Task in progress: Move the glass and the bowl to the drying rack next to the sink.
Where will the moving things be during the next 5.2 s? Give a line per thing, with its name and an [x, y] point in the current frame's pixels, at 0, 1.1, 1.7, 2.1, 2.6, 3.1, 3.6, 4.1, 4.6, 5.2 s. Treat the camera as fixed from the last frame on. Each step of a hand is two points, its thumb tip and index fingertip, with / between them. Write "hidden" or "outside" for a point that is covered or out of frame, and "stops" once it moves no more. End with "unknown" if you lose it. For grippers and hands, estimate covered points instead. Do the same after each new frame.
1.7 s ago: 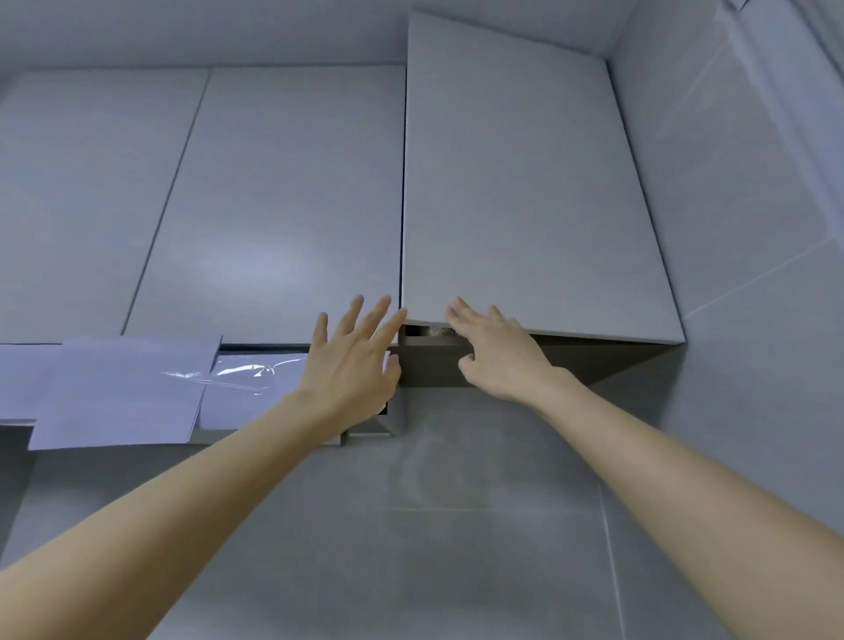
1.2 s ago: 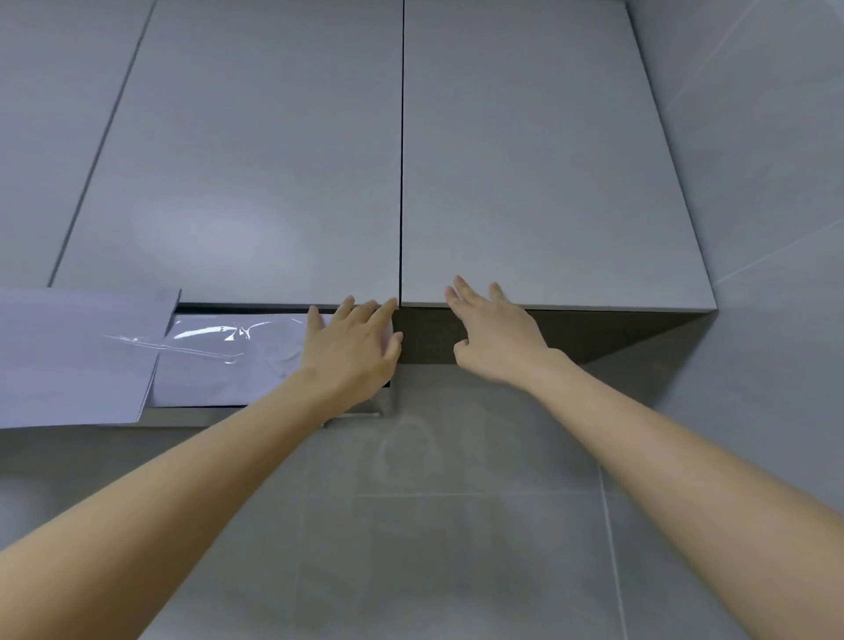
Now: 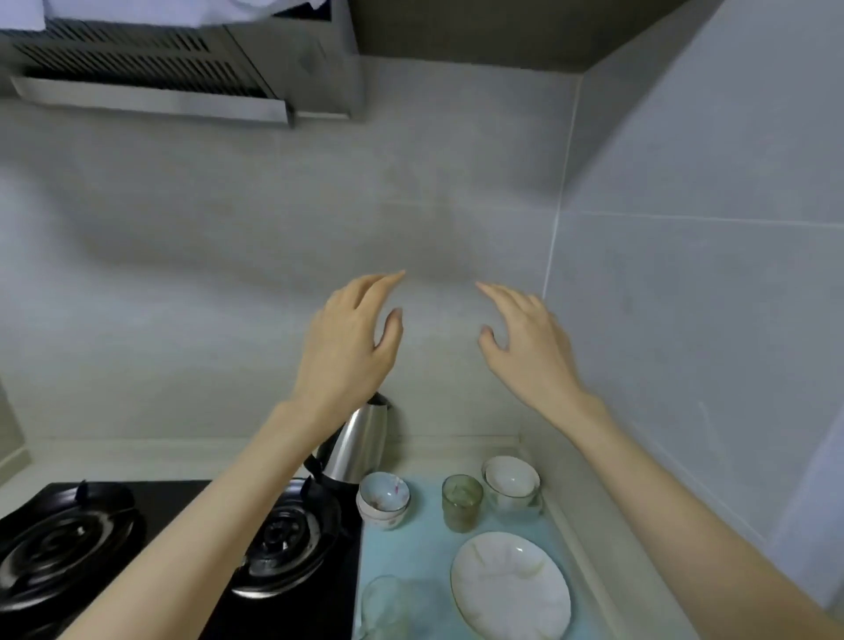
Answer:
clear glass mug with handle: [386, 608] [386, 608] [393, 589] [399, 540] [396, 539] [370, 549] [364, 565] [385, 561] [401, 535] [405, 506]
left hand: [395, 307]/[400, 268] [367, 556]/[371, 530] [400, 627]/[392, 572] [407, 573]/[394, 525] [398, 567]/[373, 566] [351, 562]/[354, 579] [345, 578]/[347, 597] [368, 572]/[368, 591] [383, 545]/[385, 562] [385, 516]/[389, 534]
right hand: [486, 323]/[481, 278] [448, 557]/[441, 523] [453, 525]/[443, 503] [454, 512]/[444, 492] [433, 548]/[422, 533] [415, 582]/[406, 573] [409, 562]/[410, 563] [406, 534]/[403, 534] [453, 524]/[464, 491] [445, 508]/[472, 481]

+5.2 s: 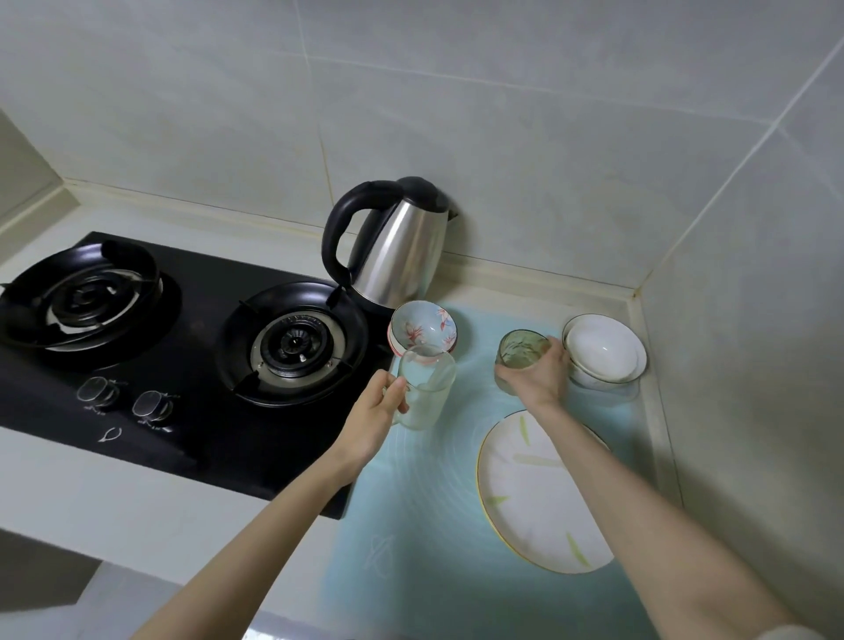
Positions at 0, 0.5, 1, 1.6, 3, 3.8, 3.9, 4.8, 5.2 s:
clear glass mug with handle: [425, 388] [384, 376] [78, 480] outside hidden outside outside outside outside
amber textured glass tumbler: [521, 359] [496, 334] [234, 394] outside outside outside outside outside outside
left hand: [403, 378]/[404, 401] [357, 371]/[367, 391] [19, 482]/[55, 507] outside unknown
right hand: [497, 366]/[546, 341] [468, 353]/[525, 290] [191, 452]/[237, 331] outside outside outside outside outside outside

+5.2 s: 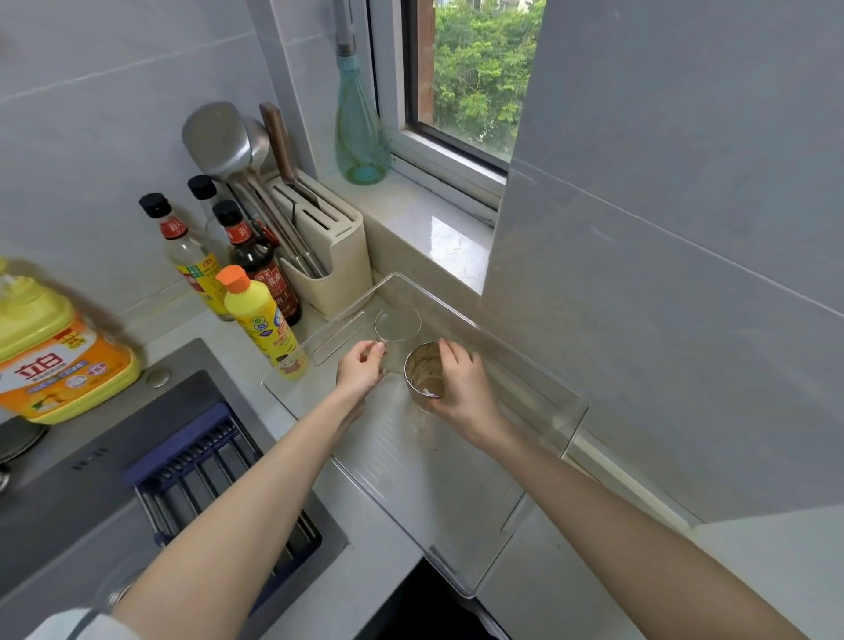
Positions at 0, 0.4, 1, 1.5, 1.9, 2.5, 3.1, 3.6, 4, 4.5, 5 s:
left hand: [379, 345]/[383, 347] [379, 348]/[368, 346] [391, 423]/[401, 404] outside unknown
right hand: [424, 399]/[441, 340] [428, 395]/[433, 353] [477, 441]/[467, 411] outside unknown

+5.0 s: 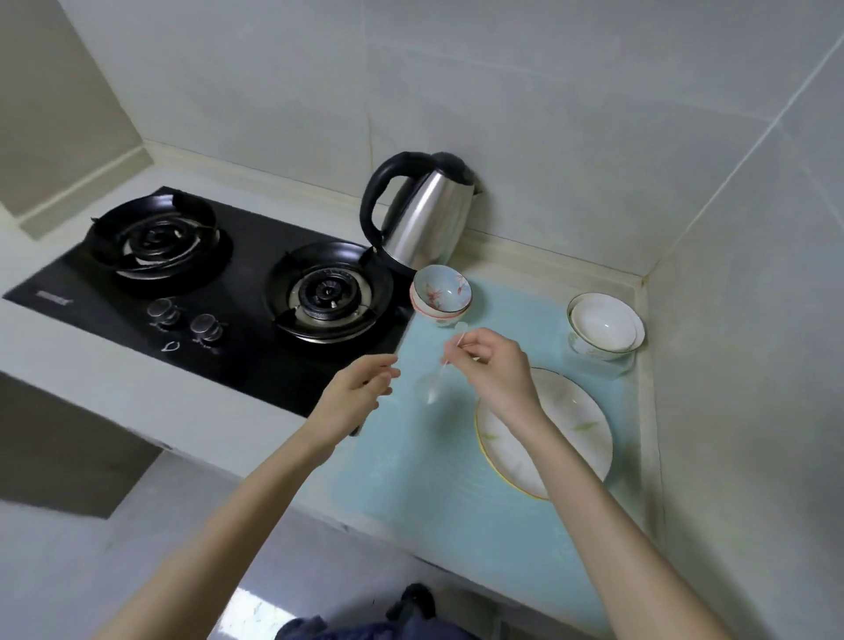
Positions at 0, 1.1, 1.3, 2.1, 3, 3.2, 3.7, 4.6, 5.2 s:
small clear plastic spoon: [443, 371] outside outside outside hidden hidden hidden hidden hidden
left hand: [387, 371]/[399, 356] outside outside outside outside outside outside outside outside
right hand: [445, 346]/[447, 352] outside outside outside outside outside outside outside [6, 447]/[30, 433]

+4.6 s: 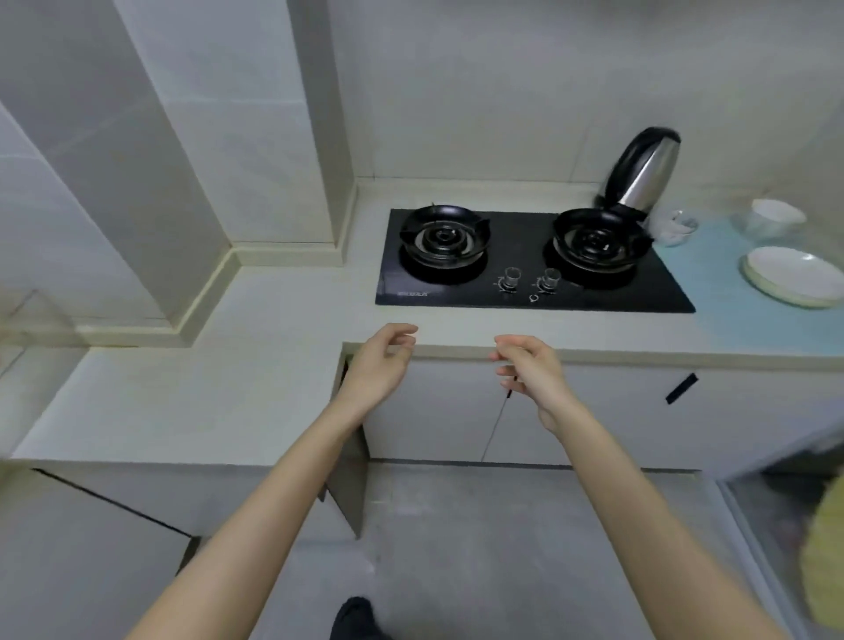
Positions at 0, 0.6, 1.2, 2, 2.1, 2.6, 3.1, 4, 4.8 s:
stack of white plates with green leaf pattern: [795, 276] [795, 276] [795, 276] [800, 276] [796, 278] [793, 279] [790, 238] [682, 291] [413, 610]
left hand: [405, 345]/[418, 330] [641, 254]/[652, 244] [740, 234]/[751, 229] [779, 272]/[755, 264] [775, 275]/[747, 263] [772, 280]/[755, 263] [779, 244]/[758, 223] [712, 336]/[666, 310] outside
right hand: [500, 343]/[496, 340] [726, 277]/[718, 274] [815, 241]/[814, 240] outside outside/[839, 292] [843, 294]/[835, 284] [840, 252]/[833, 234] [729, 283]/[703, 260] [473, 511]/[425, 507]

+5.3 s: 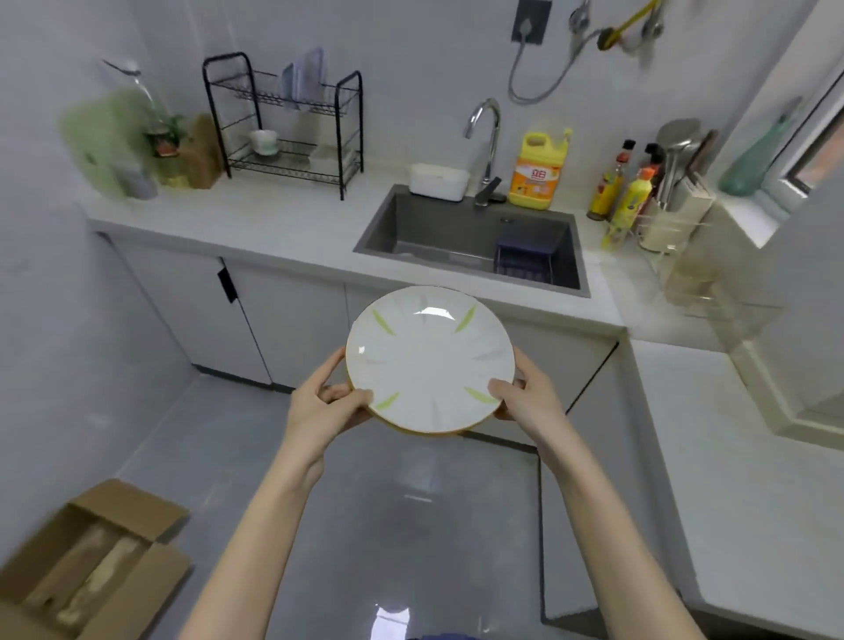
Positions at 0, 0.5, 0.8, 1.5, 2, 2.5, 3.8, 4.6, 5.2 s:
stack of white plates with green leaf pattern: [430, 359] [284, 258] [257, 214] [257, 154] [270, 164] [289, 174] [300, 174] stops
left hand: [369, 398]/[348, 348] [208, 256]/[191, 229] [176, 196]/[165, 176] [197, 129]/[192, 115] [215, 133]/[221, 126] [241, 145]/[250, 138] [256, 158]/[264, 152] [267, 144]/[279, 140] [323, 205]/[342, 203]
right hand: [495, 387]/[483, 344] [306, 251]/[301, 224] [267, 200]/[268, 181] [260, 130]/[263, 118] [270, 144]/[271, 140] [285, 153]/[286, 156] [294, 167]/[291, 166] [296, 156]/[300, 157] [334, 241]/[344, 243]

